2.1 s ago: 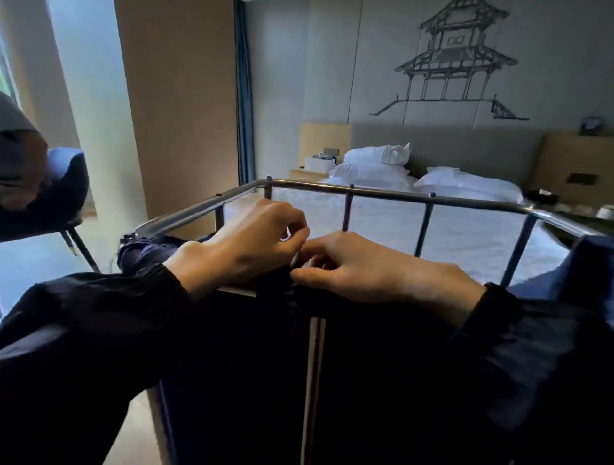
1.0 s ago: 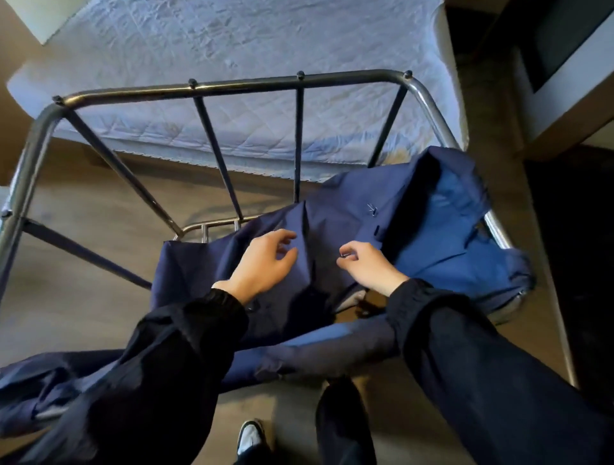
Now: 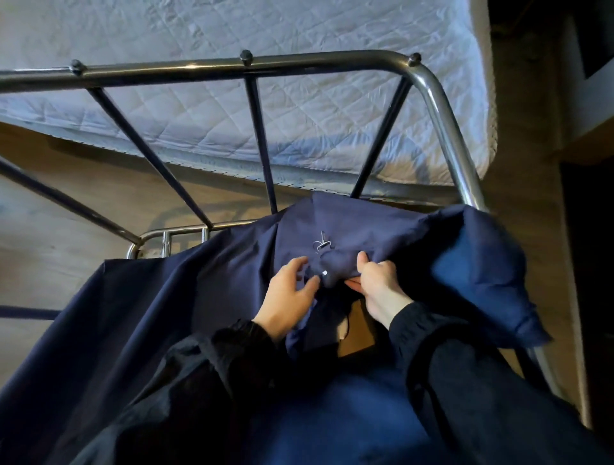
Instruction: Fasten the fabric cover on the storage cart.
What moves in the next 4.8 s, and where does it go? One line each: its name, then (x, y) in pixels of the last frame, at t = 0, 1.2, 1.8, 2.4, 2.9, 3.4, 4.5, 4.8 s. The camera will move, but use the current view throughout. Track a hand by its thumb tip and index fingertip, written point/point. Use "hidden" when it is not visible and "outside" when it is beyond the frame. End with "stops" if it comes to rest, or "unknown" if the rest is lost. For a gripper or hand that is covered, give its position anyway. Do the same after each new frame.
navy fabric cart cover: (312, 307) (305, 323) (302, 317) (285, 327) (261, 354) (239, 364) (191, 371) (173, 385)
small metal hook: (323, 242) (335, 261) (395, 306) outside outside outside outside outside
left hand: (317, 277)/(307, 257) (331, 271)/(334, 274) (397, 316)/(388, 292) outside/(514, 436) outside outside outside outside
right hand: (356, 254)/(356, 257) (344, 278)/(341, 250) (409, 303)/(414, 321) outside outside outside outside outside

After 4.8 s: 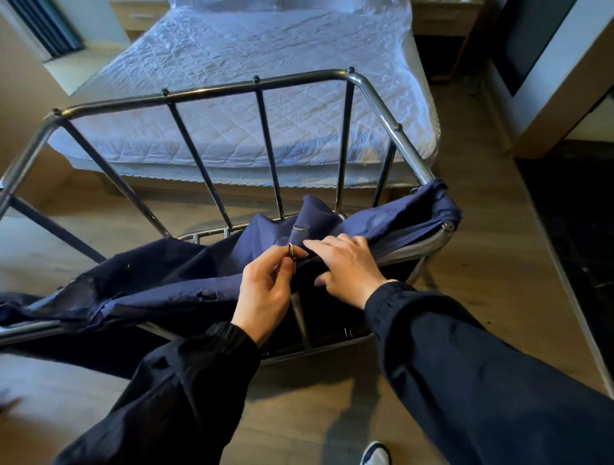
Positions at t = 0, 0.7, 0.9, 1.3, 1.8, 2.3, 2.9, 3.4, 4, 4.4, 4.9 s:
navy fabric cart cover: (230, 278) (225, 296) (219, 312) (233, 354) (247, 346) (256, 324) (262, 330) (258, 349) (251, 340) (256, 331) (251, 325)
small metal hook: (291, 251) (283, 302) (284, 296) (268, 290) (252, 284) (285, 255) (295, 274) hidden hidden hidden hidden
left hand: (288, 256)/(303, 253) (278, 298)/(290, 292) (279, 296)/(291, 288) (270, 296)/(269, 297) (257, 295)/(258, 299) (261, 271)/(275, 256) (240, 262)/(247, 264) (268, 311)/(253, 296) (260, 308)/(269, 287) (266, 305)/(272, 272) (268, 299)/(269, 270)
right hand: (316, 275)/(304, 237) (319, 272)/(301, 257) (313, 276)/(298, 254) (278, 292)/(267, 288) (269, 283)/(257, 276) (282, 250)/(275, 269) (284, 265)/(278, 292) (282, 300)/(266, 303) (286, 299)/(282, 293) (292, 298)/(291, 287) (286, 292)/(290, 293)

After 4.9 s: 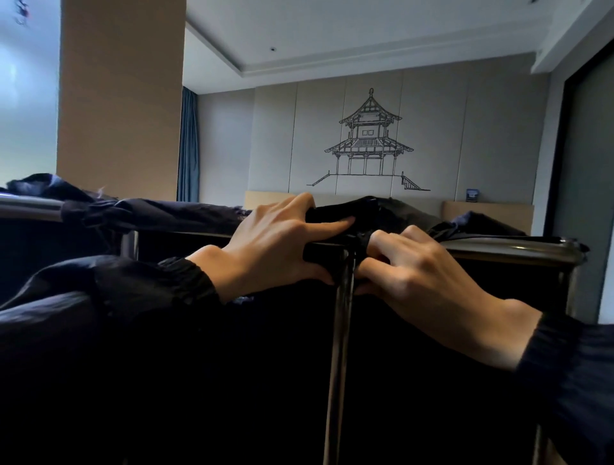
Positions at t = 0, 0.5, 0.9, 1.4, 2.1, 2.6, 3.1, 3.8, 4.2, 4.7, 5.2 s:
navy fabric cart cover: (288, 336) (287, 337) (303, 330) (293, 334) (290, 342) (286, 340) (287, 342) (291, 340) (291, 337) (292, 339) (295, 341)
small metal hook: hidden hidden (351, 289) (341, 280) hidden hidden hidden hidden hidden hidden (353, 273)
left hand: (334, 274)/(352, 212) (335, 278)/(352, 212) (338, 276)/(350, 210) (327, 281)/(349, 211) (334, 280)/(354, 213) (338, 278)/(358, 211) (336, 267)/(358, 212) (339, 273)/(358, 213) (344, 275)/(363, 208) (349, 280)/(364, 200) (347, 264)/(369, 202)
right hand: (362, 271)/(368, 269) (383, 259)/(376, 254) (363, 270)/(373, 263) (356, 266)/(369, 267) (364, 266)/(381, 282) (366, 263)/(384, 288) (355, 259)/(370, 278) (358, 267)/(381, 287) (371, 268)/(386, 286) (371, 274)/(382, 282) (378, 281)/(385, 287)

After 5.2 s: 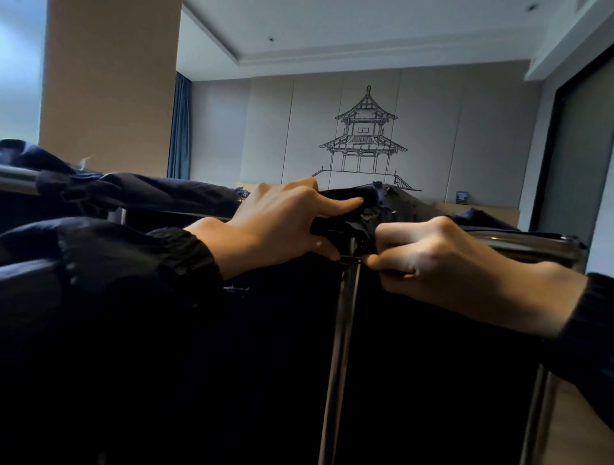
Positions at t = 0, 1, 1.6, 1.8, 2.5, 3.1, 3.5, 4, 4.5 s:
navy fabric cart cover: (288, 326) (299, 325) (301, 327) (303, 329) (300, 326) (296, 328) (299, 324) (298, 333) (297, 332)
small metal hook: (351, 259) (360, 262) (377, 280) (384, 286) (356, 271) (352, 273) (350, 272) (353, 272) (362, 264)
left hand: (344, 250)/(370, 187) (359, 258)/(379, 182) (357, 256)/(375, 182) (359, 273)/(375, 186) (344, 275)/(377, 185) (346, 282)/(376, 186) (343, 280)/(376, 186) (347, 278)/(374, 185) (357, 271)/(373, 183)
right hand: (376, 268)/(383, 274) (380, 262)/(384, 270) (397, 251)/(396, 250) (396, 259)/(390, 256) (373, 260)/(386, 264) (365, 266)/(377, 274) (366, 262)/(380, 273) (369, 263)/(381, 275) (377, 257)/(378, 258)

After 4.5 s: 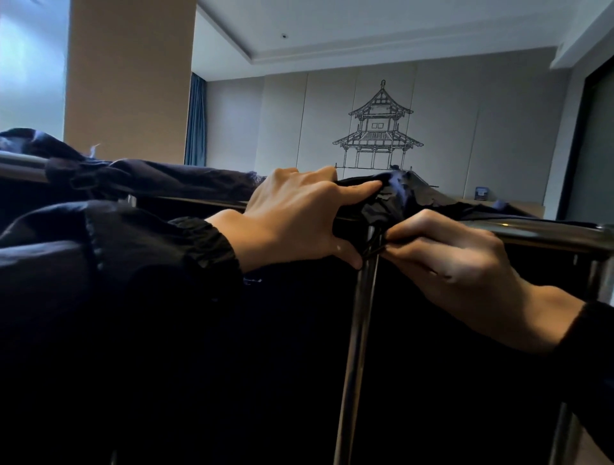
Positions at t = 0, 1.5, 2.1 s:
navy fabric cart cover: (307, 321) (302, 251) (295, 192)
chrome tube cart frame: (341, 302) (310, 241) (280, 211)
small metal hook: (374, 252) (386, 247) (386, 247)
left hand: (369, 259)/(386, 168) (338, 193)/(296, 219) (378, 204)/(307, 232)
right hand: (390, 245)/(392, 246) (377, 176)/(395, 213) (427, 189)/(430, 215)

